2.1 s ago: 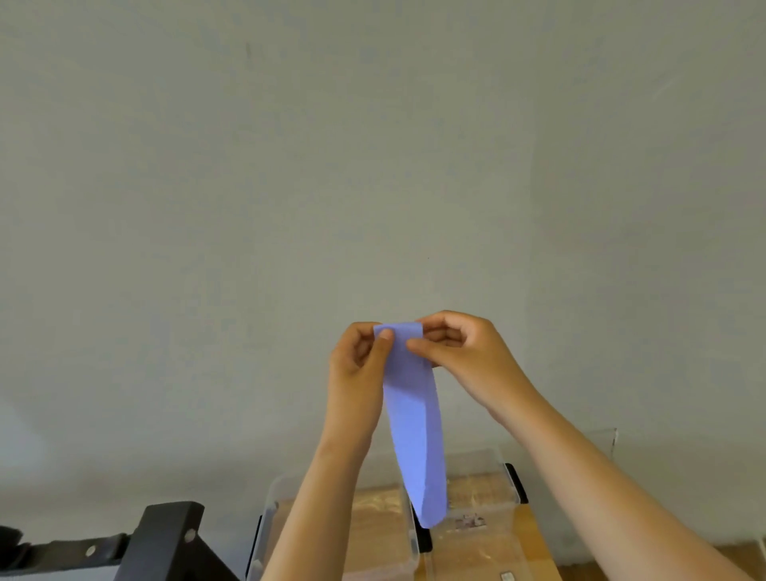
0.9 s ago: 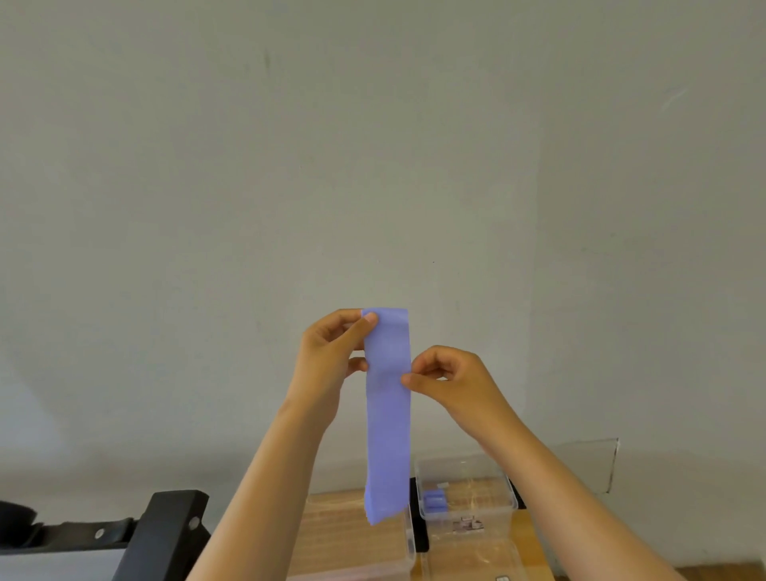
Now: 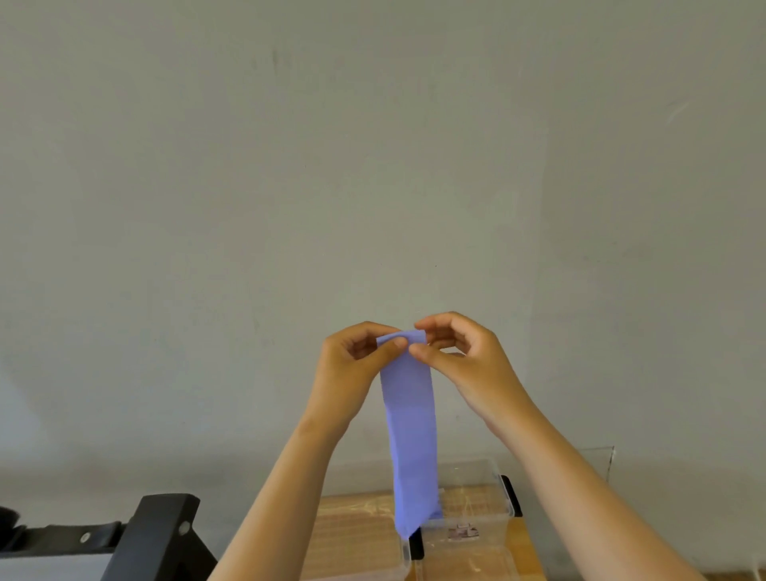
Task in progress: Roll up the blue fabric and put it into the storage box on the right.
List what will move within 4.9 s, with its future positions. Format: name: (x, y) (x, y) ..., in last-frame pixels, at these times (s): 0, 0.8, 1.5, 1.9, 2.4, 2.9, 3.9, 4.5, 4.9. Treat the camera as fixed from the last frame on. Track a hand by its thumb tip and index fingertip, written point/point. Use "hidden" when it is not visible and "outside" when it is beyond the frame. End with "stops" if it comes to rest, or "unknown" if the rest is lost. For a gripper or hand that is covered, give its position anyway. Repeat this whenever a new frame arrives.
blue fabric band: (412, 429) (415, 417) (412, 424) (410, 420) (417, 453) (404, 422) (438, 466) (432, 473) (417, 457)
left hand: (399, 342)/(406, 339) (385, 333)/(391, 333) (382, 339)/(384, 343) (379, 338)/(385, 339) (391, 342)/(397, 347) (385, 361)/(388, 332) (402, 373)/(407, 372) (409, 378)/(409, 379) (415, 402)/(415, 396)
right hand: (412, 344)/(416, 330) (421, 336)/(422, 328) (425, 340)/(430, 342) (425, 341)/(423, 337) (436, 340)/(429, 342) (419, 356)/(412, 338) (422, 370)/(420, 365) (427, 383)/(420, 378) (421, 392)/(420, 395)

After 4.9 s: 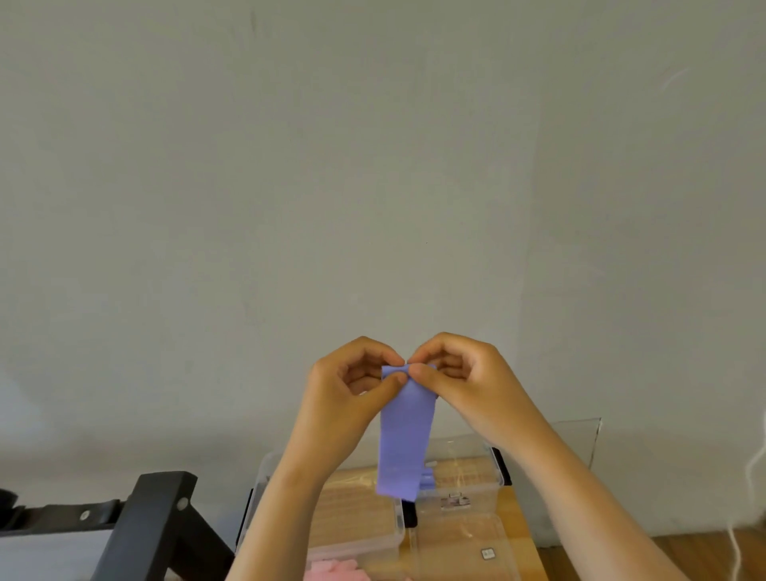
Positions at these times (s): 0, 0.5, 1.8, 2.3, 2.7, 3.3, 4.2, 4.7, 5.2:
blue fabric band: (405, 428) (406, 486) (403, 455) (416, 446) (419, 433) (414, 420) (404, 398) (402, 392) (418, 382)
left hand: (402, 375)/(402, 369) (399, 400)/(403, 400) (395, 411)/(398, 401) (402, 412)/(403, 404) (396, 402)/(400, 402) (398, 403)/(403, 398) (399, 405)/(393, 390) (392, 402)/(368, 373) (409, 400)/(388, 362)
right hand: (408, 365)/(407, 368) (410, 405)/(406, 401) (412, 415)/(409, 392) (413, 417)/(411, 385) (423, 411)/(419, 401) (419, 412)/(417, 390) (408, 404)/(417, 389) (419, 394)/(424, 374) (431, 393)/(435, 358)

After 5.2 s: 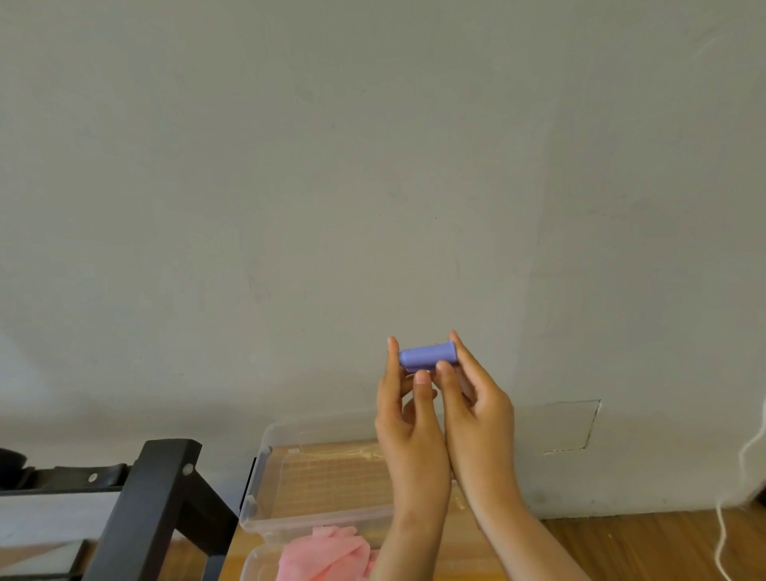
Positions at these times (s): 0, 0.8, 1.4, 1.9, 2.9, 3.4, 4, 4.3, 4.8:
blue fabric band: (429, 356) (400, 370) (396, 372) (414, 376) (426, 373) (414, 379) (412, 375) (408, 368) (408, 362)
left hand: (419, 373)/(399, 334) (372, 364)/(374, 336) (402, 354)/(412, 365) (408, 355)/(415, 365) (407, 360)/(420, 347) (403, 382)/(412, 368) (399, 382)/(401, 368) (403, 367)/(406, 359) (408, 357)/(418, 356)
right hand: (441, 366)/(446, 332) (418, 373)/(427, 350) (410, 374)/(414, 346) (417, 361)/(427, 355) (433, 354)/(433, 346) (425, 371)/(427, 348) (420, 370)/(424, 354) (416, 371)/(421, 355) (423, 359)/(423, 354)

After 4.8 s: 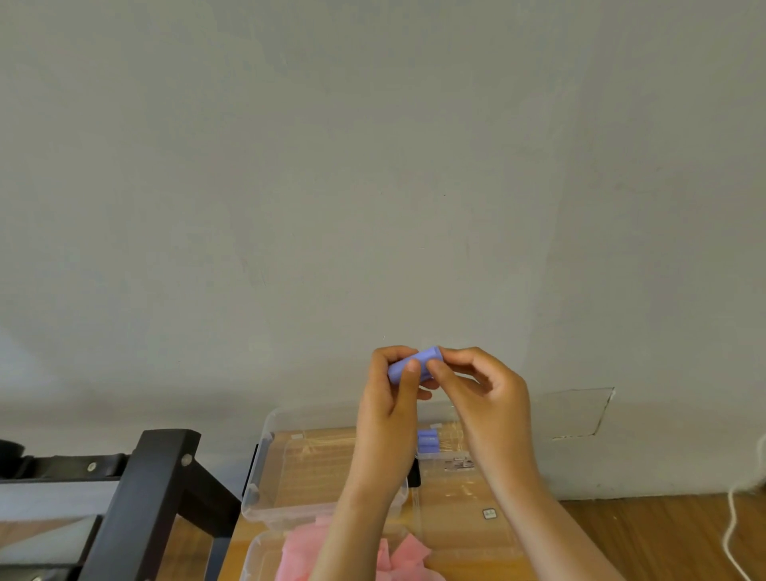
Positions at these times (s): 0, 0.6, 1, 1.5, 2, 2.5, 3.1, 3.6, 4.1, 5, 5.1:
blue fabric band: (414, 364) (420, 365) (416, 368) (420, 383) (428, 415) (436, 440) (432, 457) stops
left hand: (413, 358)/(425, 357) (417, 359)/(428, 362) (419, 379)/(413, 366) (413, 389)/(412, 384) (422, 424)/(420, 414) (421, 435)/(408, 425) stops
right hand: (431, 361)/(430, 355) (436, 364)/(434, 359) (429, 372)/(430, 358) (429, 393)/(429, 386) (438, 426)/(435, 418) (445, 445)/(441, 445) (439, 464)/(442, 465) (440, 462)/(444, 447) stops

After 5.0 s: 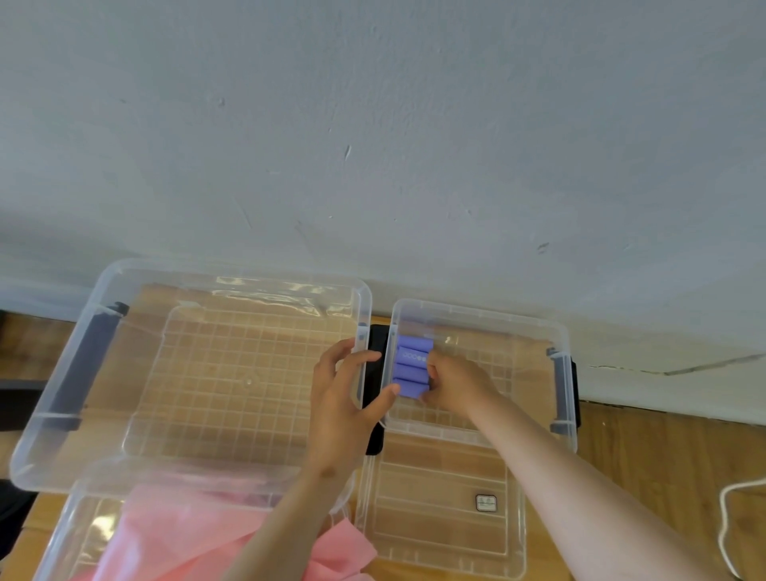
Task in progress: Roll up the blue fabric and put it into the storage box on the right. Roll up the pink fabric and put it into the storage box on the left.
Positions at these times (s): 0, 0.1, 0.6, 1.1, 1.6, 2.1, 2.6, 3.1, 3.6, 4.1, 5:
light pink fabric band: (340, 569) (340, 569) (340, 569) (340, 569) (340, 569) (340, 569) (340, 569) (340, 569) outside outside hidden
left hand: (395, 387)/(383, 356) (395, 387)/(383, 356) (395, 387)/(383, 358) (396, 386)/(384, 357) (396, 384)/(384, 358) (398, 397)/(373, 344) (330, 440)/(307, 366) outside/(180, 546) outside outside unknown
right hand: (424, 393)/(433, 382) (424, 395)/(433, 383) (426, 390)/(427, 361) (420, 374)/(409, 350) (430, 370)/(423, 337) (443, 379)/(428, 335) (385, 436)/(361, 373) outside/(207, 537) outside outside unknown

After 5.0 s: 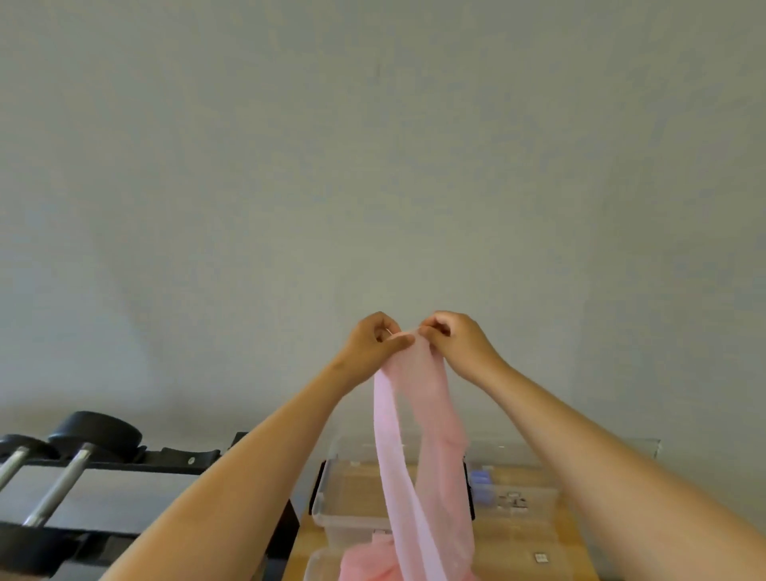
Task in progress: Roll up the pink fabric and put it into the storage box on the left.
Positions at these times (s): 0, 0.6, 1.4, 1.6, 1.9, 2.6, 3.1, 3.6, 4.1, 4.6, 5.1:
light pink fabric band: (431, 431) (443, 344) (437, 501) (438, 519) (433, 541) (460, 572) (458, 575) outside outside outside outside
left hand: (409, 336)/(399, 339) (404, 236)/(409, 233) (412, 445)/(419, 454) (422, 479)/(427, 489) (427, 521)/(431, 529) outside (406, 554)/(410, 560) (432, 558)/(434, 561) outside outside (441, 538)/(444, 554)
right hand: (424, 328)/(419, 337) (446, 220)/(440, 233) (438, 445)/(446, 462) (430, 487)/(450, 504) (429, 536)/(442, 547) outside (453, 572)/outside (431, 570)/(435, 563) outside outside (441, 566)/(441, 556)

